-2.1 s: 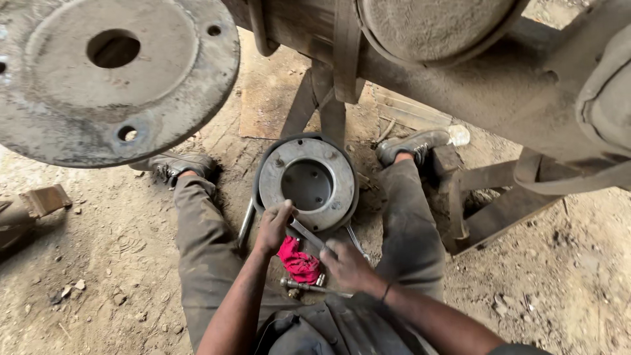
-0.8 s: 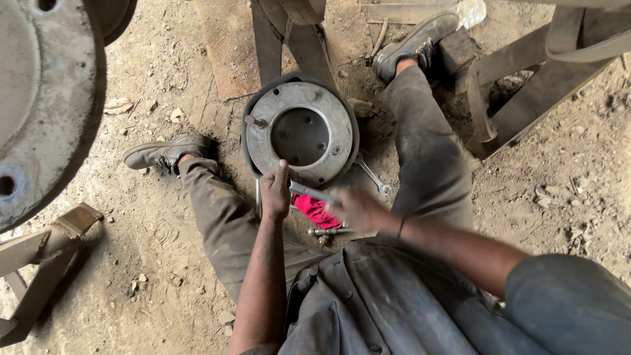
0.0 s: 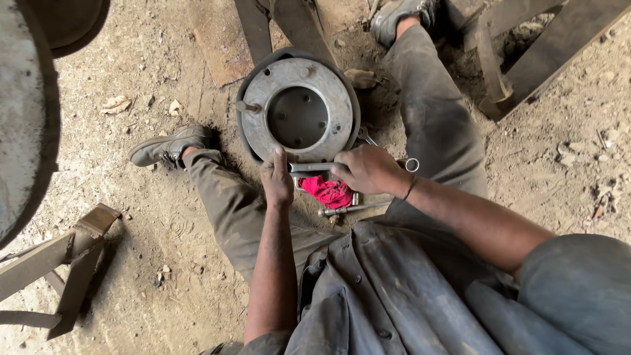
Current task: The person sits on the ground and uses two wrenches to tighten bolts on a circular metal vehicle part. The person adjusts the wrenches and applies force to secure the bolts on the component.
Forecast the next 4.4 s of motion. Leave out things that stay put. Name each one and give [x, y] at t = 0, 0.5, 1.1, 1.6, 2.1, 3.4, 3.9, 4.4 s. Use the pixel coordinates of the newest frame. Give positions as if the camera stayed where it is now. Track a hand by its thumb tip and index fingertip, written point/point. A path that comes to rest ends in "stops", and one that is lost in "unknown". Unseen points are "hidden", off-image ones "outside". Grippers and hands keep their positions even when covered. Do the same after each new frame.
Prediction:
long silver wrench with socket end: [343, 167] [325, 193] [327, 194] [314, 193] [279, 206] [254, 214] [202, 138] [300, 136]
left hand: [278, 148]/[296, 159] [280, 148]/[295, 159] [276, 148]/[286, 150] [341, 248]/[332, 233] [239, 267]/[239, 267] [257, 228]/[250, 227] [172, 144]/[144, 98] [358, 117]/[362, 95]
right hand: [333, 172]/[343, 170] [326, 200]/[331, 201] [325, 202]/[347, 208] [299, 206]/[313, 218] [306, 253]/[313, 248] [268, 170]/[268, 174] [269, 173]/[267, 171] [265, 187]/[268, 193]

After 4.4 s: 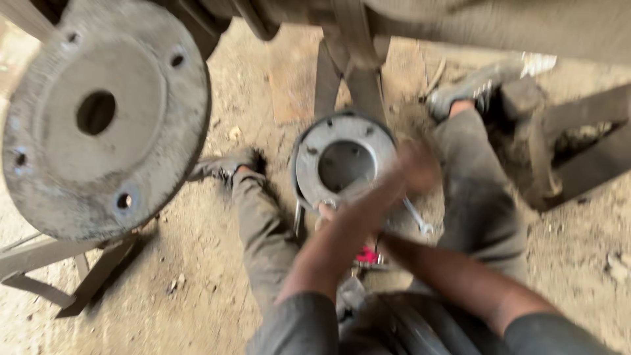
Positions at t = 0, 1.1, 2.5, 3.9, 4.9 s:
long silver wrench with socket end: [367, 185] [283, 195] [267, 224] [374, 203] [297, 267]
left hand: [419, 183]/[426, 166] [237, 168]/[241, 174] [228, 223]/[233, 232] [466, 183]/[457, 174] [276, 296]/[281, 292]
right hand: [323, 219]/[322, 225] [337, 209]/[334, 208] [321, 209]/[318, 213] [326, 213]/[327, 208] [315, 206]/[315, 206]

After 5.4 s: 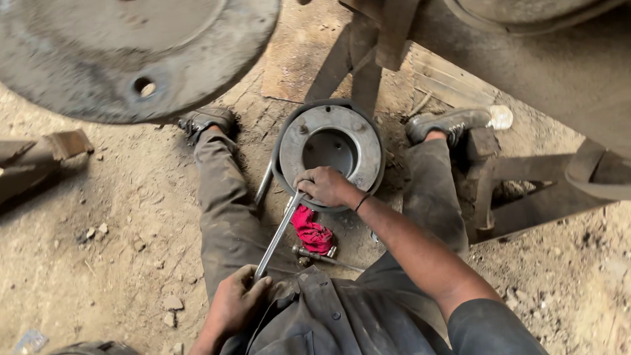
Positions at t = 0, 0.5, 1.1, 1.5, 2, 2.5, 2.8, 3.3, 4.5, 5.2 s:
round metal flanged part with black rubber sleeve: [329, 155] [329, 155] [329, 155] [329, 155] [329, 155] [319, 165] [334, 186] [330, 177] [336, 180] [336, 180]
long silver wrench with socket end: [275, 242] [257, 145] [366, 219] [353, 223] [229, 171] [261, 199] [271, 197] hidden [294, 220] [298, 216]
left hand: [266, 280]/[262, 278] [253, 102]/[247, 113] [438, 271]/[431, 256] [405, 252]/[404, 242] [233, 164]/[232, 173] [272, 201]/[271, 203] [280, 202]/[273, 204] [272, 194]/[280, 193] [315, 216]/[308, 209] [315, 214]/[309, 213]
right hand: [300, 185]/[296, 187] [303, 190]/[300, 191] [301, 191]/[296, 190] [307, 221]/[304, 217] [348, 194]/[350, 192] [298, 208]/[319, 200] [304, 237]/[330, 229] [300, 226]/[324, 221] [366, 228]/[367, 218] [361, 218]/[370, 212]

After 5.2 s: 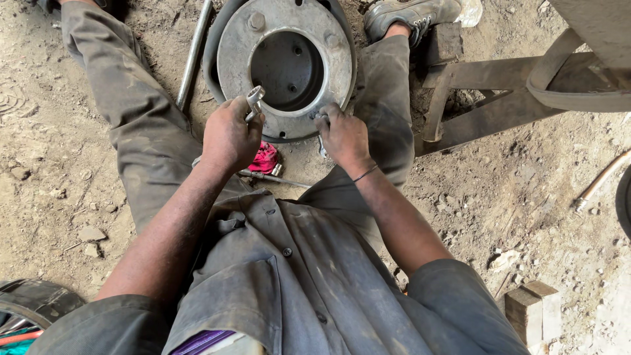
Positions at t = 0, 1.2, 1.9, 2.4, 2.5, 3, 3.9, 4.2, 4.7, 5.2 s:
round metal flanged part with black rubber sleeve: [285, 68] [285, 68] [285, 68] [285, 68] [283, 67] [272, 64] [265, 56] [266, 56] [261, 42] [261, 42]
long silver wrench with socket end: [237, 118] [237, 117] [238, 118] [236, 117] [236, 116] [203, 118] [201, 105] [227, 100] [294, 98] [348, 113]
left hand: [259, 115]/[251, 114] [257, 114]/[249, 112] [258, 115]/[248, 115] [258, 115]/[248, 114] [258, 115]/[247, 114] [236, 99]/[221, 86] [235, 104]/[200, 64] [261, 106]/[240, 71] [263, 55]/[289, 69] [289, 103]/[291, 103]
right hand: [316, 119]/[325, 111] [312, 117]/[326, 118] [306, 120]/[332, 124] [310, 116]/[328, 119] [308, 116]/[331, 131] [295, 109]/[313, 121] [282, 116]/[298, 109] [280, 112]/[301, 117] [316, 110]/[316, 131] [331, 107]/[347, 114]

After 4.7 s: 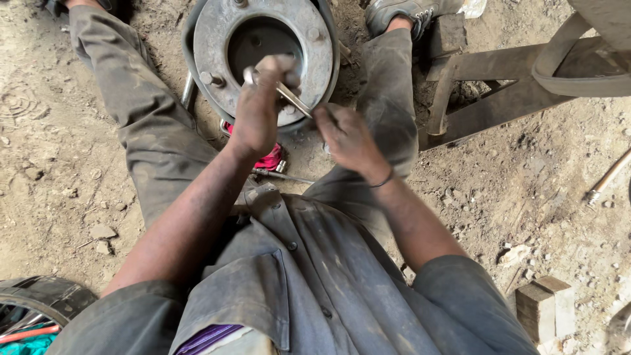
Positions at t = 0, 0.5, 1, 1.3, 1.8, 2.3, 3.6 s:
long silver wrench with socket end: [294, 100] [349, 113] [329, 88] [320, 62] [309, 156] [325, 118] [330, 78]
left hand: [261, 59]/[288, 72] [290, 105]/[293, 105] [280, 106]/[284, 104] [278, 101]/[282, 107] [276, 106]/[277, 103] [273, 101]/[275, 100] [273, 77]/[276, 90]
right hand: [316, 111]/[317, 132] [331, 107]/[348, 114] [324, 84]/[339, 81] [307, 68]/[325, 68] [303, 160]/[307, 151] [309, 115]/[315, 119] [312, 77]/[331, 88]

